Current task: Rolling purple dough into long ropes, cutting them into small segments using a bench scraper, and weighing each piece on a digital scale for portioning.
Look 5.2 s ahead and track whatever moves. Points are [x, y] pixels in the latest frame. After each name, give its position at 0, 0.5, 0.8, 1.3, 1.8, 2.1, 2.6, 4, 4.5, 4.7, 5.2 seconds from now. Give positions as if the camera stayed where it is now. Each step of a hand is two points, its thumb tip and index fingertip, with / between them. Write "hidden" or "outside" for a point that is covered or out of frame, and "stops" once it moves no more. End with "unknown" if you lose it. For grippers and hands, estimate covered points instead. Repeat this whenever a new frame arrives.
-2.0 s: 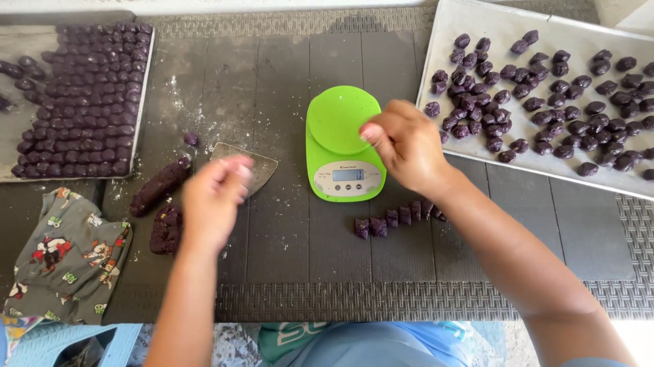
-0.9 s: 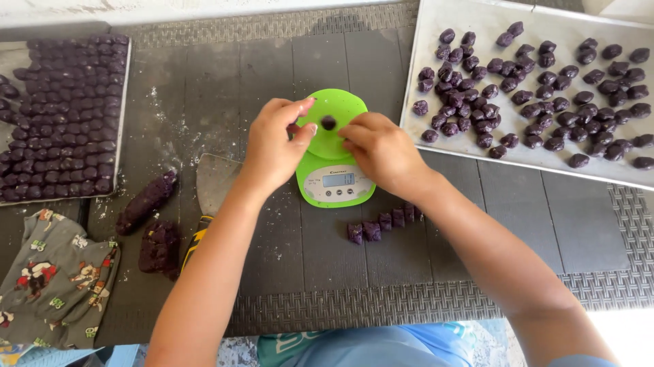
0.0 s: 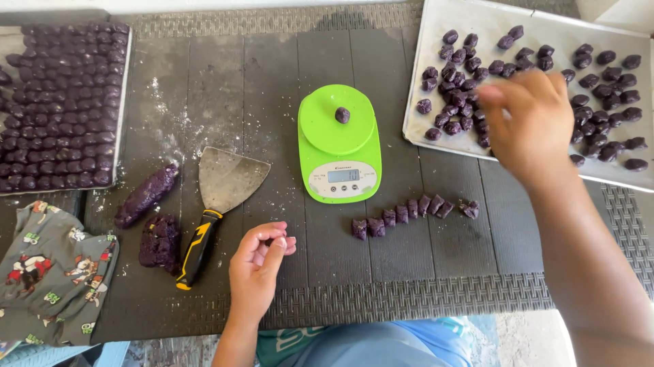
purple dough ball: [342, 115] [375, 111] hidden hidden hidden hidden hidden hidden hidden hidden hidden
purple dough piece: [360, 228] [354, 231] [361, 225] [338, 224] [363, 231] [363, 226] [366, 215] [333, 116] [340, 118] [405, 143] hidden
purple dough piece: [376, 227] [376, 227] [376, 227] [376, 227] [376, 227] [376, 227] [376, 227] [376, 227] [376, 227] [378, 226] [362, 221]
left hand: [281, 242]/[282, 238] [359, 242]/[347, 226] [368, 233]/[366, 202] [333, 233]/[328, 213] [27, 171]/[20, 177] [316, 226]/[326, 217] [360, 228]/[360, 216] [299, 253]/[303, 232] [376, 247]/[369, 215] [378, 239]/[374, 222] [352, 226]/[356, 216]
right hand: [481, 90]/[486, 86] [374, 114]/[363, 103] [436, 137]/[423, 147] [358, 220]/[330, 197] [366, 237]/[355, 213] [358, 237]/[360, 222] [361, 229]/[346, 208] [358, 92]/[349, 78] [343, 123]/[330, 109] [385, 155]/[387, 138] [474, 81]/[481, 61]

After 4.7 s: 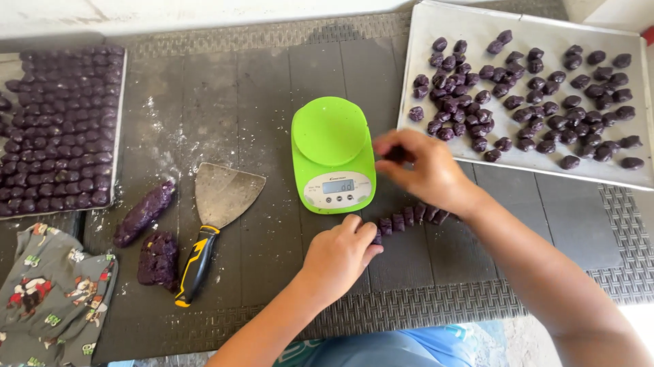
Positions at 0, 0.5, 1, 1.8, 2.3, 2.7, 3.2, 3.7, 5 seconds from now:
purple dough piece: [375, 236] [357, 233] [340, 249] [337, 180] [335, 135] [335, 135] [335, 135] [320, 171] [336, 132]
left hand: [376, 249]/[371, 232] [347, 239]/[352, 228] [367, 239]/[368, 238] [278, 151]/[274, 131] [346, 265]/[345, 250] [316, 263]/[317, 280] [331, 273]/[347, 242] [306, 222]/[300, 206] [280, 243]/[279, 255]
right hand: [378, 166]/[379, 150] [463, 90]/[469, 70] [366, 249]/[360, 227] [329, 132]/[322, 130] [364, 270]/[354, 243] [438, 164]/[435, 134] [341, 278]/[332, 260] [325, 177]/[314, 157] [364, 89]/[359, 87]

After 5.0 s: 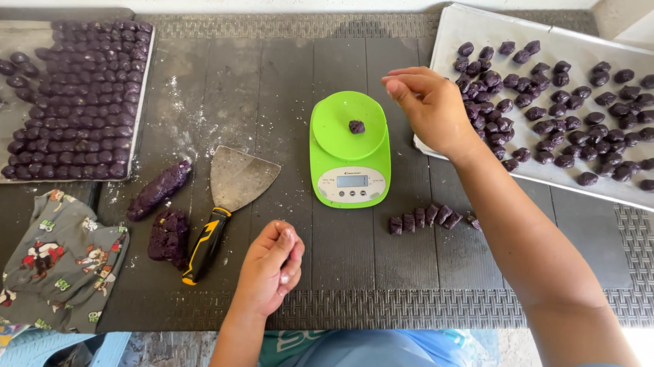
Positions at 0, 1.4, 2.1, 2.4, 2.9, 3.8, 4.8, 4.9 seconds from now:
purple dough piece: hidden [392, 237] [311, 241] [319, 239] hidden hidden hidden hidden
purple dough piece: hidden hidden hidden [360, 126] [363, 126] [397, 158] hidden hidden
purple dough piece: [395, 225] [395, 225] [395, 225] [395, 225] [395, 225] [398, 223] [319, 119] [319, 119]
left hand: [291, 231]/[289, 243] [383, 248]/[383, 240] [326, 252]/[318, 233] [327, 249]/[329, 225] [369, 281]/[373, 276] [399, 233]/[394, 216] [299, 243]/[302, 231] [303, 244]/[302, 234]
right hand: [390, 85]/[384, 83] [379, 255]/[374, 228] [395, 123]/[384, 143] [363, 155]/[359, 138] [376, 285]/[369, 275] [383, 176]/[378, 156] [390, 117]/[374, 94] [344, 129]/[329, 110]

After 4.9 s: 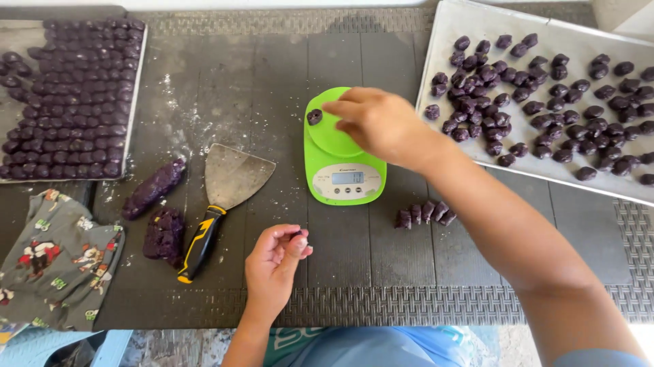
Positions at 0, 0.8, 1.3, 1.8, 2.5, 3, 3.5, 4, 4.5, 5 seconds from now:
purple dough piece: [404, 219] [362, 121] [336, 98] hidden hidden hidden hidden hidden hidden hidden
purple dough piece: [416, 214] [416, 214] [416, 214] [416, 214] [372, 126] [353, 127] [353, 127] [345, 136] [560, 154] hidden
purple dough piece: [427, 211] [427, 211] [427, 211] [427, 211] [427, 211] [427, 211] [427, 211] [427, 211] [363, 128] [351, 124]
left hand: [300, 242]/[299, 232] [358, 132]/[360, 112] [289, 230]/[302, 229] [290, 240]/[296, 234] [372, 138]/[378, 115] [363, 254]/[371, 240] [331, 243]/[337, 241] [390, 234]/[389, 225] [356, 137]/[358, 113] [324, 231]/[323, 219]
right hand: [340, 126]/[325, 106] [504, 126]/[518, 161] [423, 89]/[421, 69] [336, 115]/[332, 114] [541, 85]/[563, 63] [371, 259]/[365, 253] [370, 209]/[365, 209] [339, 143]/[331, 128] [586, 125]/[541, 159] [442, 166]/[428, 173]

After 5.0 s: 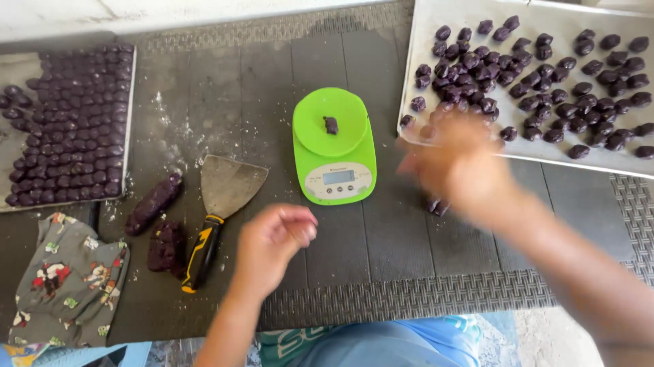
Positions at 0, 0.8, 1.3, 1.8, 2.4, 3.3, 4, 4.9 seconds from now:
purple dough piece: [330, 124] [327, 128] [451, 140] hidden hidden hidden hidden hidden
purple dough piece: [432, 204] [432, 204] [432, 204] [334, 112] [303, 116] [398, 165] hidden hidden
left hand: [313, 231]/[311, 220] [314, 264]/[321, 256] [425, 212]/[435, 184] [330, 114]/[329, 79] [344, 269]/[356, 252] [421, 238]/[411, 217] [286, 145]/[300, 121] [229, 209]/[229, 177]
right hand: [423, 157]/[410, 165] [331, 149]/[323, 118] [428, 143]/[428, 137] [519, 71]/[534, 106] [336, 275]/[335, 265] [386, 184]/[381, 163] [451, 127]/[461, 102] [349, 98]/[338, 83]

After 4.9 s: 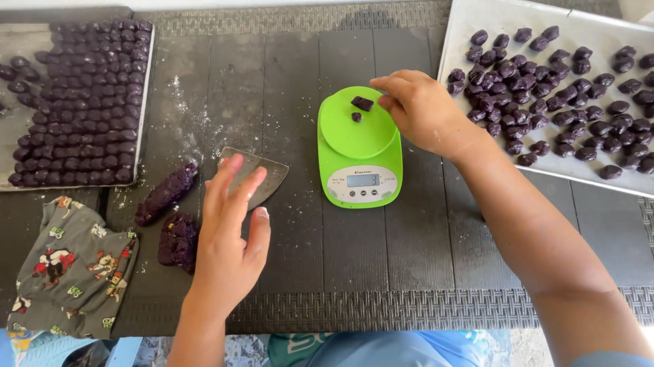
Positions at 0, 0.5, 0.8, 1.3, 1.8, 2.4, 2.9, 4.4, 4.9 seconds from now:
purple dough log: [166, 194] [166, 194] [166, 194] [166, 194] [180, 187] [326, 272] [337, 282] stops
purple dough piece: [362, 103] [409, 105] [456, 119] [540, 144] hidden hidden hidden hidden hidden
purple dough piece: [491, 217] [489, 217] [450, 185] [381, 129] [381, 129] [391, 133] [450, 219] hidden hidden
left hand: [258, 210]/[263, 177] [481, 237]/[488, 218] [475, 195]/[484, 190] [266, 121]/[267, 98] [192, 187]/[182, 168] [327, 282]/[307, 237] [274, 261]/[276, 257] [372, 232]/[453, 231] [290, 260]/[288, 242]
right hand: [384, 99]/[373, 83] [402, 114]/[391, 102] [555, 133]/[530, 129] [521, 156]/[526, 143] [542, 114]/[526, 116] [393, 135]/[387, 127] [438, 235]/[440, 217] outside/[318, 291] [529, 157]/[542, 171]

